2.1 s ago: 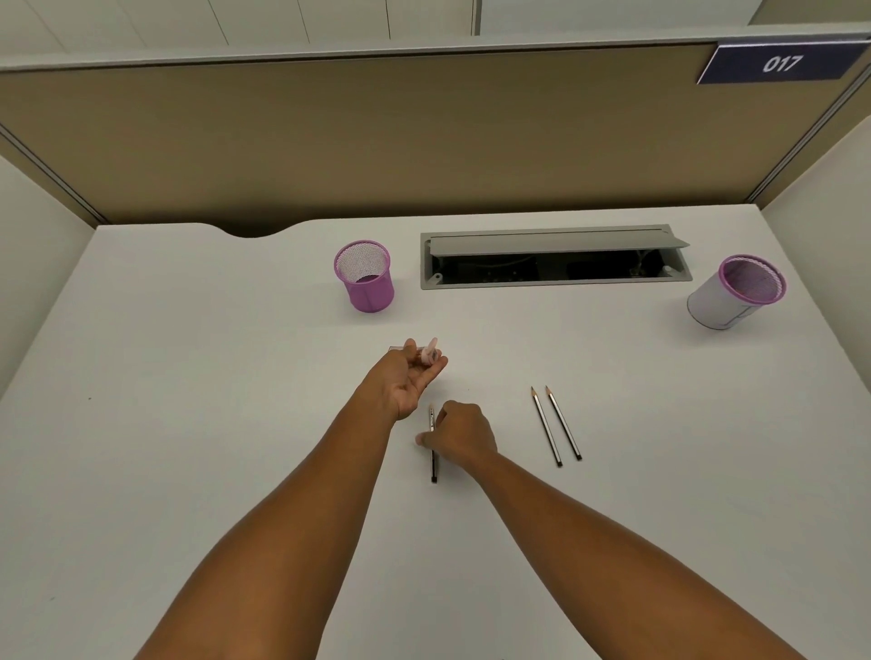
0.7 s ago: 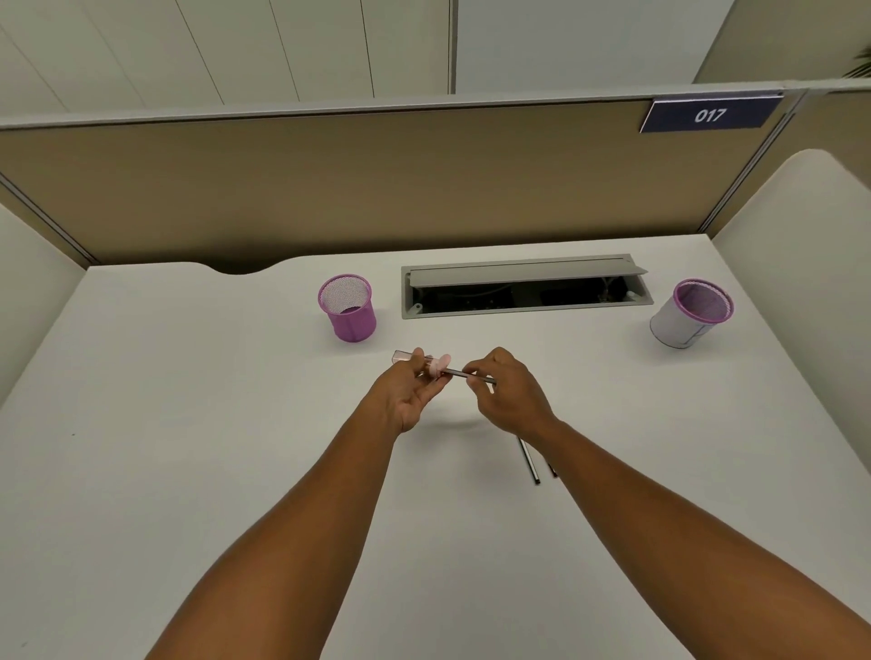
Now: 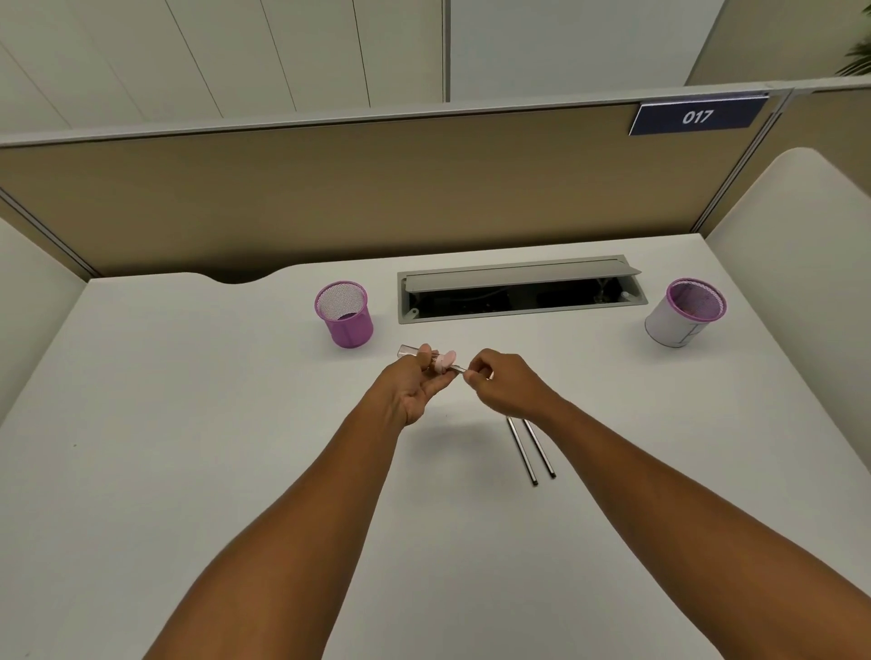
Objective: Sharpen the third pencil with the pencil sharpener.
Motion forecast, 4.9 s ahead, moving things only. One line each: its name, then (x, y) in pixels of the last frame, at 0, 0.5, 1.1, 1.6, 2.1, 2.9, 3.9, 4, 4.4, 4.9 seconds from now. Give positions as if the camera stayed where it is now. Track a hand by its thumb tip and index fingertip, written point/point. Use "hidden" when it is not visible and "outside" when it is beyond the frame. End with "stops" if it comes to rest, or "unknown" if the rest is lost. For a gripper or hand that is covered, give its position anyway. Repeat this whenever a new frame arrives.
silver and black pencil: (463, 370) (473, 372) (467, 362) (462, 357) (467, 344) (474, 323) (477, 332) (480, 337) (476, 334) (470, 337)
pink pencil sharpener: (442, 362) (451, 366) (449, 358) (444, 353) (451, 338) (454, 320) (460, 325) (461, 325) (460, 329) (455, 331)
clear sharpener shavings container: (408, 351) (419, 356) (420, 348) (414, 342) (423, 325) (421, 312) stops
left hand: (434, 354)/(441, 357) (442, 362)/(446, 357) (440, 358)/(441, 350) (435, 355)/(431, 344) (441, 333)/(445, 331) (446, 320)/(445, 311) (450, 315)/(460, 317) (450, 316)/(460, 320) (452, 321)/(454, 316) (446, 323)/(448, 319)
right hand: (469, 372)/(472, 377) (485, 368)/(481, 387) (482, 356)/(488, 375) (475, 358)/(483, 364) (471, 344)/(480, 352) (490, 331)/(492, 336) (496, 331)/(493, 350) (494, 338)/(486, 355) (493, 347)/(497, 351) (484, 339)/(490, 347)

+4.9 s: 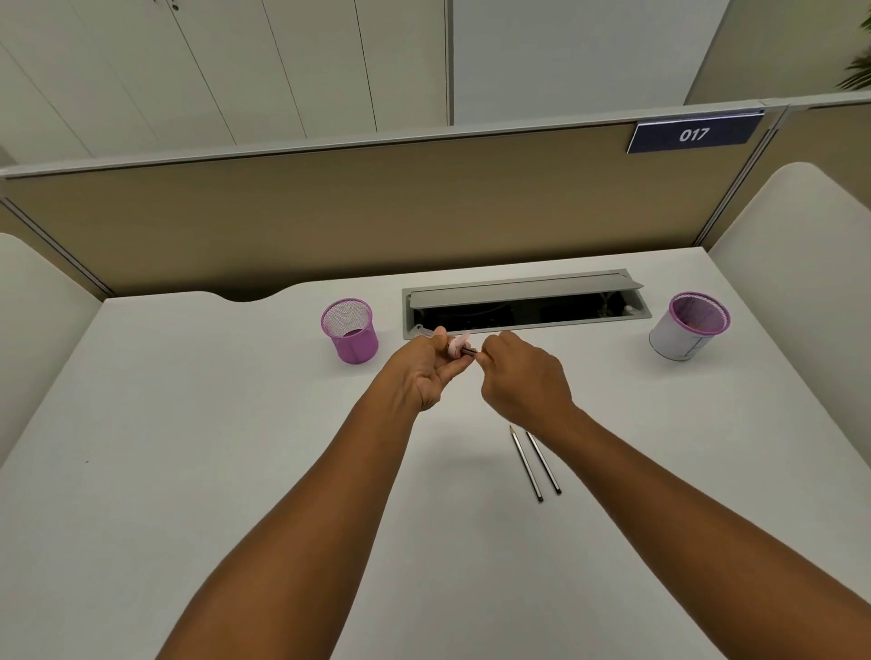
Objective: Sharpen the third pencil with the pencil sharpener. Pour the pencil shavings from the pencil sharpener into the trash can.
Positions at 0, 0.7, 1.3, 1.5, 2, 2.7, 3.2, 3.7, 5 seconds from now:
silver and black pencil: (472, 352) (484, 360) (485, 359) (484, 357) (481, 354) (483, 361) (481, 356) (484, 359) (555, 431)
pink pencil sharpener: (457, 347) (465, 349) (458, 346) (461, 345) (468, 349) (464, 353) (469, 352) (454, 344) (461, 400)
left hand: (448, 339)/(450, 335) (453, 339)/(464, 341) (445, 335)/(452, 341) (447, 334)/(454, 338) (456, 337)/(466, 338) (455, 342)/(463, 344) (462, 341)/(470, 342) (445, 338)/(446, 334) (452, 393)/(467, 393)
right hand: (486, 354)/(492, 362) (497, 354)/(490, 378) (497, 354)/(498, 368) (494, 355)/(497, 366) (488, 349)/(489, 370) (491, 354)/(484, 375) (496, 353)/(495, 376) (497, 355)/(491, 382) (571, 441)/(560, 443)

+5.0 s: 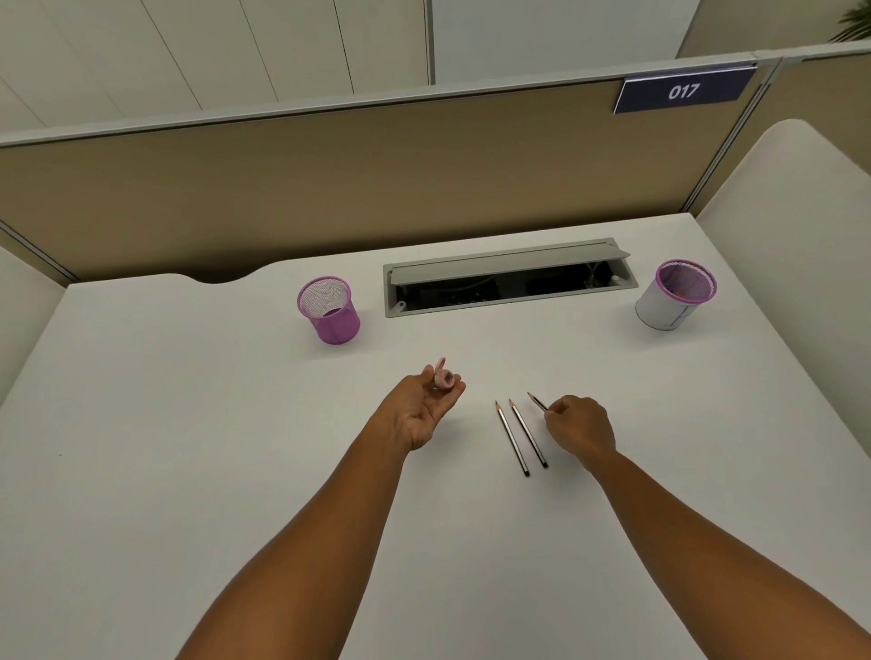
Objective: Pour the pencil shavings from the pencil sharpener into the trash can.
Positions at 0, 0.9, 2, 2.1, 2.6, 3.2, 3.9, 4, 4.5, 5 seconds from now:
silver and black pencil: (542, 406) (538, 417) hidden hidden hidden (549, 436) stops
pink pencil sharpener: (444, 378) (441, 385) (464, 373) (467, 372) (474, 374) (482, 360) (481, 379) (488, 383) (563, 363) (622, 330)
left hand: (435, 371)/(450, 371) (435, 379)/(449, 375) (457, 366)/(478, 376) (458, 365)/(481, 374) (464, 365)/(490, 376) (483, 343)/(495, 369) (488, 367)/(497, 387) (496, 372)/(505, 394) (573, 352)/(570, 365) (640, 318)/(622, 314)
right hand: (556, 415)/(546, 417) (547, 427)/(546, 425) (457, 377)/(461, 348) (459, 379)/(465, 352) (468, 384)/(476, 363) (473, 368)/(481, 342) (468, 401)/(478, 372) (475, 405)/(486, 377) (557, 391)/(566, 361) (621, 347)/(622, 329)

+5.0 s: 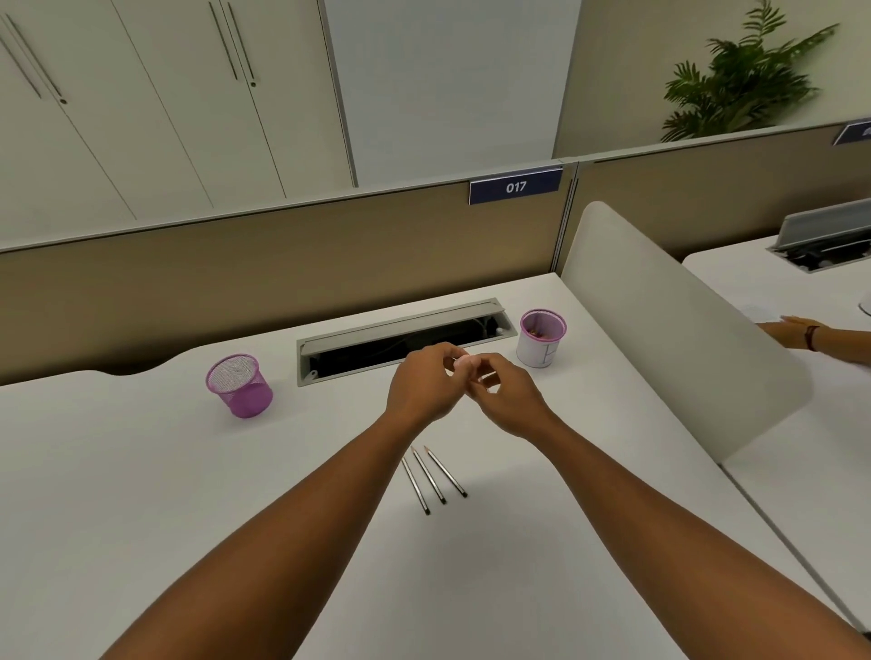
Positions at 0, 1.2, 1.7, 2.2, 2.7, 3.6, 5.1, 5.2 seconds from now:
pink pencil sharpener: (465, 363) (517, 321) (524, 319) (531, 316) (537, 314) (533, 312) stops
clear sharpener shavings container: hidden hidden hidden (553, 317) (555, 317) (559, 304) (552, 297) (560, 289)
left hand: (473, 351)/(466, 352) (524, 320)/(506, 341) (540, 297)/(529, 308) (543, 298)/(531, 305) (543, 306)/(529, 310) (535, 310)/(530, 308) (533, 299)/(527, 313) (533, 299)/(528, 313)
right hand: (465, 376)/(468, 363) (518, 346)/(509, 340) (545, 320)/(539, 309) (554, 321)/(555, 312) (557, 316)/(560, 306) (558, 304)/(568, 292) (557, 298)/(564, 292) (564, 290)/(570, 287)

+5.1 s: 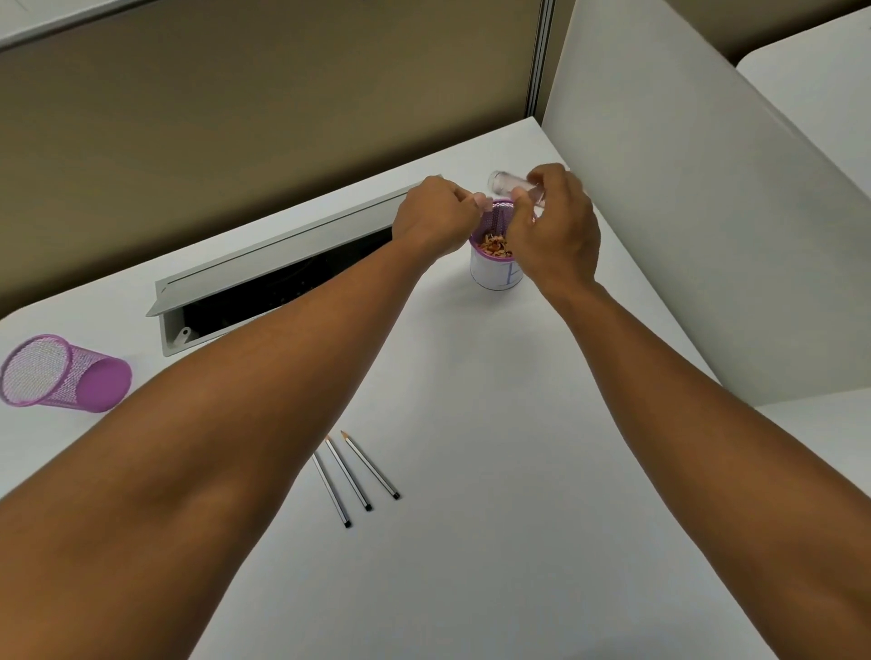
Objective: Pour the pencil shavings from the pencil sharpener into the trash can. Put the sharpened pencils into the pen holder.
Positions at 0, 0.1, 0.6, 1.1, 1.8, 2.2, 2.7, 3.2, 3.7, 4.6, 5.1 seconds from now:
pink pencil sharpener: (483, 203) (483, 202) (480, 206) (442, 218) (313, 285) (214, 351) (67, 433) outside outside (32, 530) (149, 508)
clear sharpener shavings container: (513, 186) (526, 169) (526, 199) (492, 233) (361, 288) (273, 342) (164, 409) (77, 469) (36, 510) (101, 507) (198, 499)
left hand: (483, 190)/(477, 212) (483, 189)/(477, 213) (487, 194)/(481, 201) (446, 211)/(446, 196) (328, 273)/(338, 247) (233, 332)/(254, 300) (105, 402)/(142, 366) (48, 444)/(85, 413) (3, 478)/(50, 425) (92, 485)/(127, 436) (187, 477)/(204, 439)
right hand: (521, 189)/(534, 173) (532, 174)/(545, 164) (535, 198)/(548, 187) (508, 241)/(517, 218) (380, 285)/(388, 273) (314, 331)/(304, 328) (204, 371)/(193, 392) (135, 434)/(152, 416) (94, 478)/(91, 469) (126, 446)/(126, 487) (220, 500)/(226, 465)

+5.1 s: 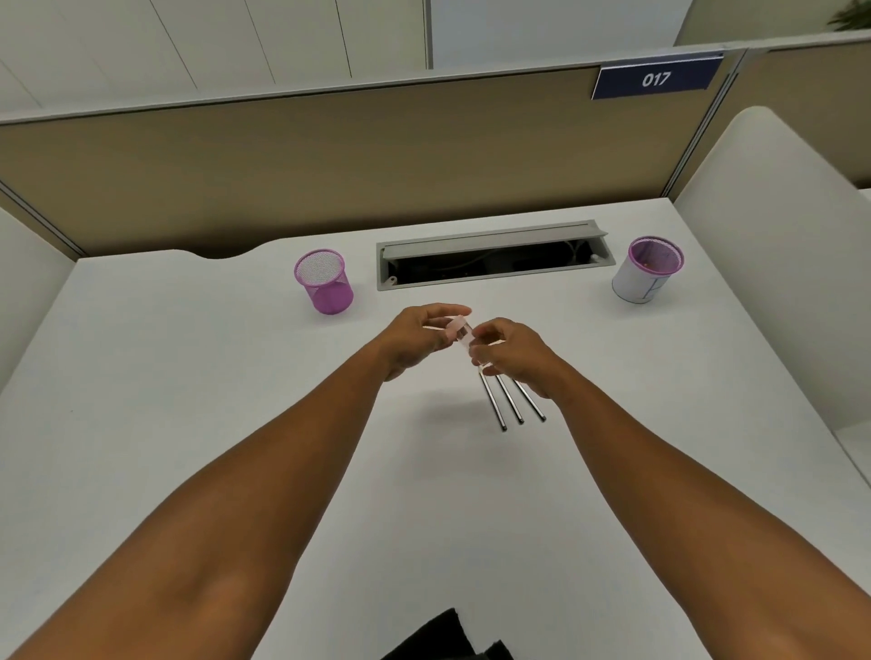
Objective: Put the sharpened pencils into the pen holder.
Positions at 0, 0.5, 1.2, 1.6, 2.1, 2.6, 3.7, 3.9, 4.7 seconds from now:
silver and black pencil: (491, 399) (491, 399) (491, 399) (491, 399) (495, 410) (459, 373) (321, 268) (322, 278) (324, 268)
pink pencil sharpener: (460, 329) (521, 336) (523, 349) (506, 349) (506, 349) (506, 349) hidden hidden hidden
clear sharpener shavings container: (470, 343) (527, 348) (532, 362) (533, 368) (533, 376) hidden hidden hidden hidden
left hand: (456, 333)/(469, 315) (438, 347)/(434, 333) (406, 370)/(388, 348) (408, 370)/(392, 348) (415, 369)/(394, 348) (416, 368)/(393, 343) (420, 375)/(393, 346) (420, 377)/(394, 349) (414, 369)/(393, 343)
right hand: (473, 353)/(473, 337) (530, 356)/(534, 345) (534, 371)/(538, 366) (497, 359)/(503, 355) (482, 372)/(482, 366) (445, 339)/(445, 333) (334, 250)/(332, 252) (331, 262)/(330, 263) (416, 300)/(413, 301)

